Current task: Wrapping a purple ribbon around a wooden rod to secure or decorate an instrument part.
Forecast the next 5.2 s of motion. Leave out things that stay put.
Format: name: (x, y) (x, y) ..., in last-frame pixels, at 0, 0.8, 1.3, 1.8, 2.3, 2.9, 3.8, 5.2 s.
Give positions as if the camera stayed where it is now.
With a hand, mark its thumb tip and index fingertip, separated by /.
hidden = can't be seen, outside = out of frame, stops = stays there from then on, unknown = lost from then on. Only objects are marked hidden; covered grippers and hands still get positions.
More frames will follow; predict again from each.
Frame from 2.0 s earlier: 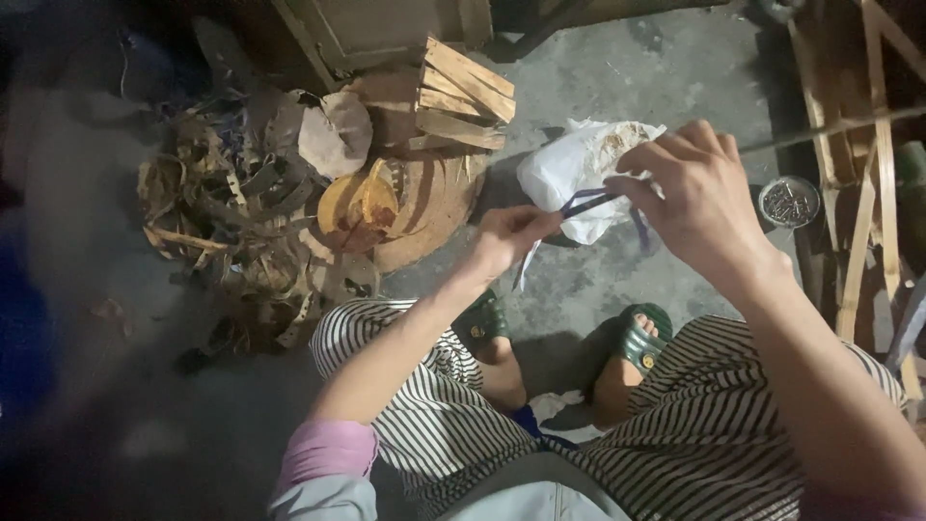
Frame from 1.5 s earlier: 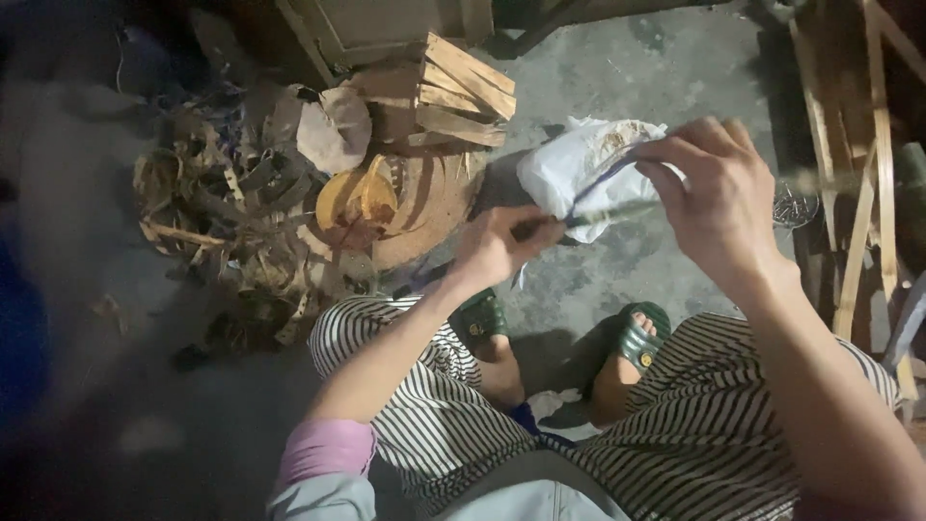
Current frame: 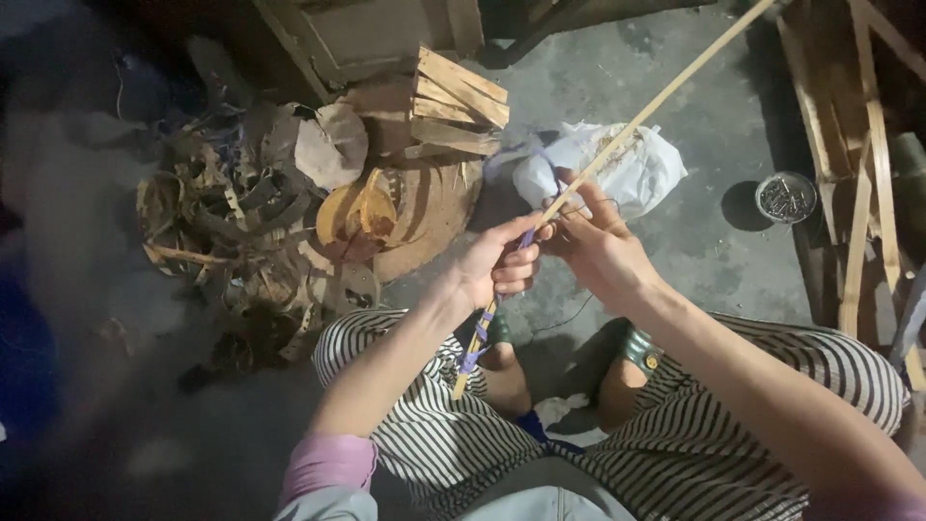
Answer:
long thin bamboo strip: (579, 181) (563, 188) (563, 185) (526, 163) (602, 201) (601, 215) (539, 170) (523, 180)
purple ribbon: (530, 236) (523, 235) (524, 232) (537, 219) (589, 182) (572, 171) (485, 154) (483, 156)
thin black wire: (576, 310) (610, 266) (609, 198) (558, 165) (582, 225) (613, 302) (587, 207) (578, 251)
left hand: (530, 213)/(547, 233) (526, 210)/(541, 231) (526, 206)/(540, 228) (509, 184)/(516, 205) (562, 226)/(562, 251) (579, 239)/(576, 237) (525, 204)/(536, 211) (498, 189)/(503, 180)
right hand: (566, 212)/(562, 169) (556, 216)/(580, 147) (563, 214)/(558, 209) (564, 236)/(544, 232) (617, 178)/(599, 174) (602, 161)/(585, 167) (550, 196)/(595, 116) (575, 199)/(535, 162)

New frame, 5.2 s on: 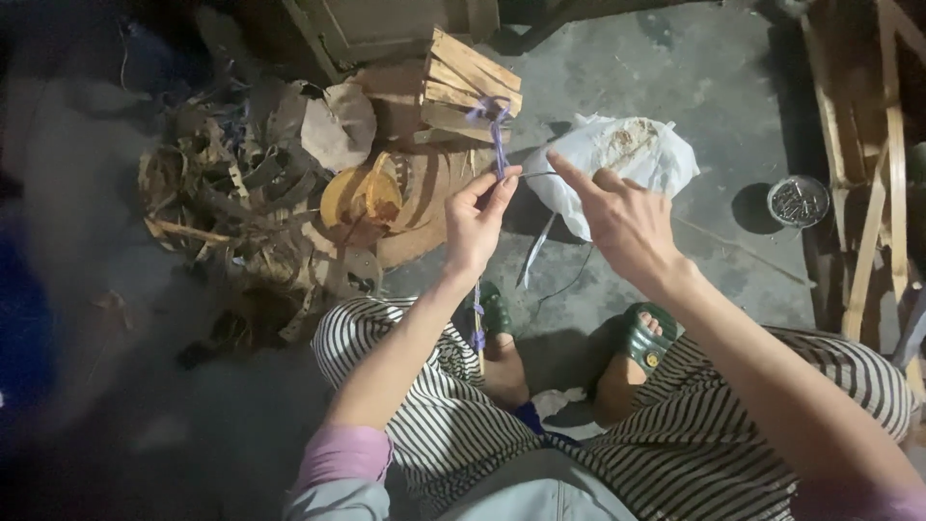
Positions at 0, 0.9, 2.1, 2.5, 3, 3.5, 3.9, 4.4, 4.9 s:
long thin bamboo strip: (538, 174) (535, 175) (560, 190) (562, 191) (565, 194) (565, 192) (563, 207) (562, 207) (557, 220)
purple ribbon: (499, 148) (492, 147) (521, 170) (523, 192) (523, 213) (501, 238) (543, 243) (542, 227) (527, 199)
left hand: (513, 182)/(518, 173) (503, 187)/(510, 178) (534, 181)/(538, 185) (538, 179)/(538, 183) (534, 188)/(521, 192) (539, 189)/(535, 201) (542, 223)/(551, 217) (546, 241)/(544, 226) (548, 212)/(530, 223)
right hand: (590, 196)/(552, 156) (588, 193)/(552, 183) (612, 199)/(576, 186) (617, 197)/(579, 183) (615, 197)/(576, 186) (614, 195)/(577, 187) (610, 208)/(569, 198) (610, 215)/(564, 203) (590, 221)/(564, 224)

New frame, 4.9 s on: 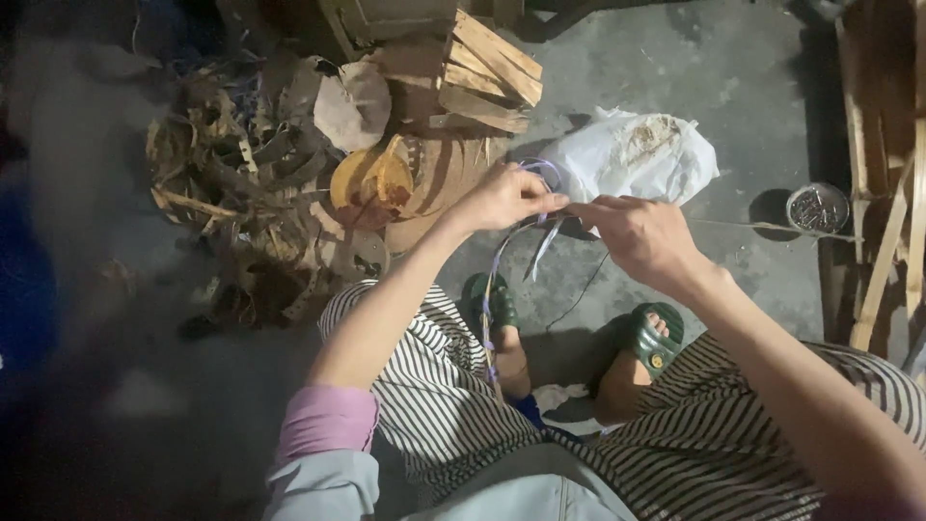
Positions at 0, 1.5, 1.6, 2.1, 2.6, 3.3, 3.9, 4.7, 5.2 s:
long thin bamboo strip: (570, 211) (575, 213) (572, 219) (601, 168) (707, 78) (673, 98) (596, 172) (586, 210) (576, 209)
purple ribbon: (541, 188) (510, 221) (507, 228) (527, 189) (586, 93) (577, 90) (585, 172) (456, 351) (474, 293)
thin black wire: (603, 258) (596, 268) (594, 272) (613, 236) (661, 182) (656, 191) (599, 247) (598, 265) (598, 273)
left hand: (562, 202)/(542, 213) (577, 205)/(565, 213) (585, 225)/(582, 228) (589, 190)/(592, 194) (499, 131)/(522, 166) (502, 140)/(487, 182) (578, 191)/(587, 157) (559, 213)/(564, 213) (563, 221)/(560, 227)
right hand: (605, 214)/(578, 216) (602, 228)/(574, 205) (597, 230)/(567, 208) (636, 182)/(606, 168) (746, 121)/(722, 97) (710, 129)/(686, 127) (644, 194)/(613, 172) (610, 221)/(601, 197) (602, 212)/(584, 193)

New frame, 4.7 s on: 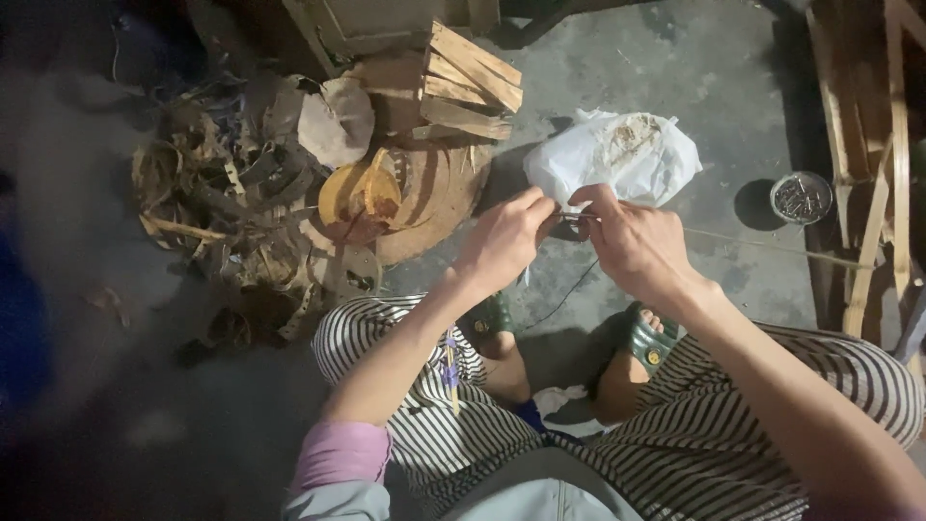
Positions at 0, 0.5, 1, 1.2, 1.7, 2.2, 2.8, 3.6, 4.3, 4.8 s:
long thin bamboo strip: (573, 216) (563, 215) (555, 229) (561, 227) (569, 215) (583, 203) (579, 210) (609, 205) (605, 187) (599, 204)
purple ribbon: (451, 362) (467, 303) (481, 287) (487, 290) (576, 225) (615, 204) (597, 204) (621, 199) (631, 175) (592, 208)
thin black wire: (587, 269) (587, 277) (579, 288) (582, 292) (572, 268) (571, 257) (599, 251) hidden hidden (591, 170)
left hand: (547, 220)/(551, 219) (551, 227)/(548, 233) (557, 229)/(547, 246) (560, 229)/(552, 242) (547, 207)/(553, 221) (562, 215)/(579, 207) (558, 209)/(566, 220) (587, 225)/(609, 239) (580, 209)/(595, 206) (571, 222)/(586, 215)
right hand: (597, 226)/(586, 203) (588, 217)/(570, 199) (562, 237)/(559, 226) (560, 242)/(560, 228) (590, 210)/(587, 210) (607, 185)/(601, 195) (609, 187)/(604, 193) (653, 190)/(644, 184) (631, 167)/(623, 162) (614, 202)/(615, 202)

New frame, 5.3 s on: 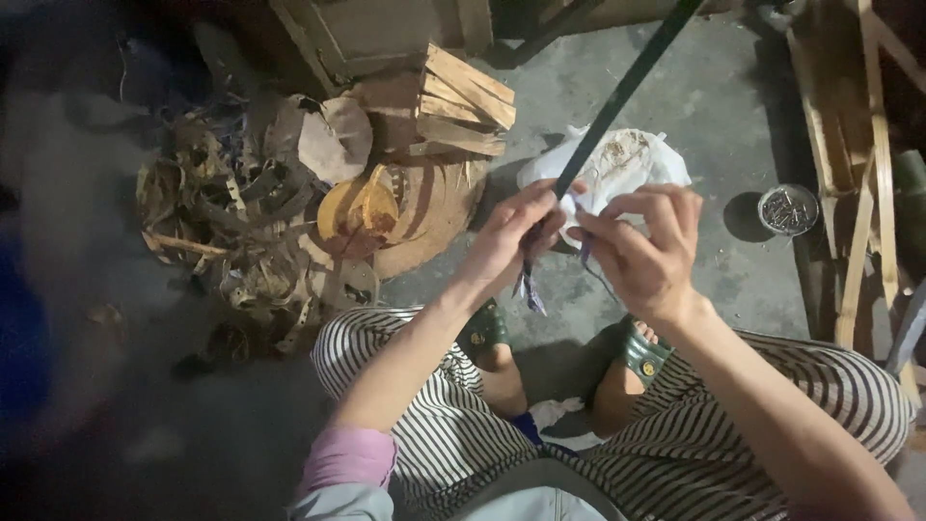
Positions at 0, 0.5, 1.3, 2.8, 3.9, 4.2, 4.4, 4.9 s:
long thin bamboo strip: (567, 177) (480, 142) (494, 170) (499, 169) (520, 200) (532, 187) (532, 191) (539, 188)
purple ribbon: (579, 224) (478, 174) (478, 205) (452, 206) (479, 246) (487, 237) (488, 243) (494, 242)
thin black wire: (571, 181) (562, 181) hidden (561, 207) (565, 218) (561, 197) stops
left hand: (553, 200)/(575, 195) (478, 145)/(486, 163) (484, 188)/(498, 184) (460, 183)/(483, 182) (486, 199)/(508, 210) (489, 201)/(511, 204) (487, 205)/(514, 210) (492, 205)/(512, 213)
right hand: (579, 228)/(582, 217) (590, 202)/(616, 159) (555, 253)/(590, 154) (580, 231)/(566, 225) (612, 227)/(575, 229) (622, 223)/(584, 212) (629, 220)/(617, 238) (645, 219)/(601, 213)

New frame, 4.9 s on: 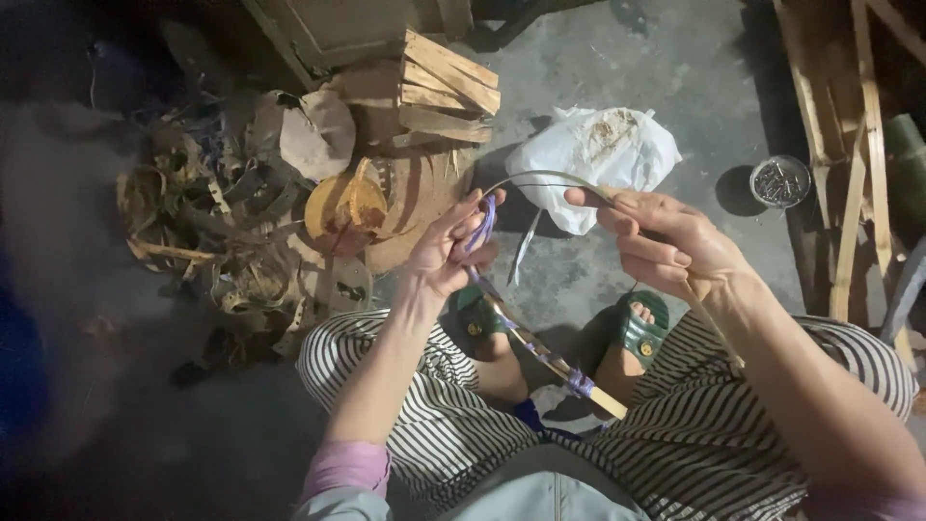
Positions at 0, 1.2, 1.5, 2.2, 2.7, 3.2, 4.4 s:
long thin bamboo strip: (521, 174) (514, 181) (498, 206) (493, 225) (507, 198) (561, 207) (533, 181)
purple ribbon: (479, 232) (485, 235) (479, 254) (470, 272) (484, 251) (533, 259) (545, 210)
thin black wire: (550, 184) (554, 192) hidden hidden hidden (576, 272) hidden
left hand: (475, 194)/(496, 201) (474, 200)/(506, 199) (467, 221)/(478, 211) (458, 239)/(465, 222) (467, 215)/(485, 207) (529, 227)/(540, 230) (523, 208)/(538, 203)
right hand: (630, 200)/(585, 196) (629, 211)/(588, 206) (622, 248)/(581, 243) (618, 271)/(577, 265) (625, 243)/(586, 238) (658, 167)/(650, 144) (571, 239)/(568, 229)

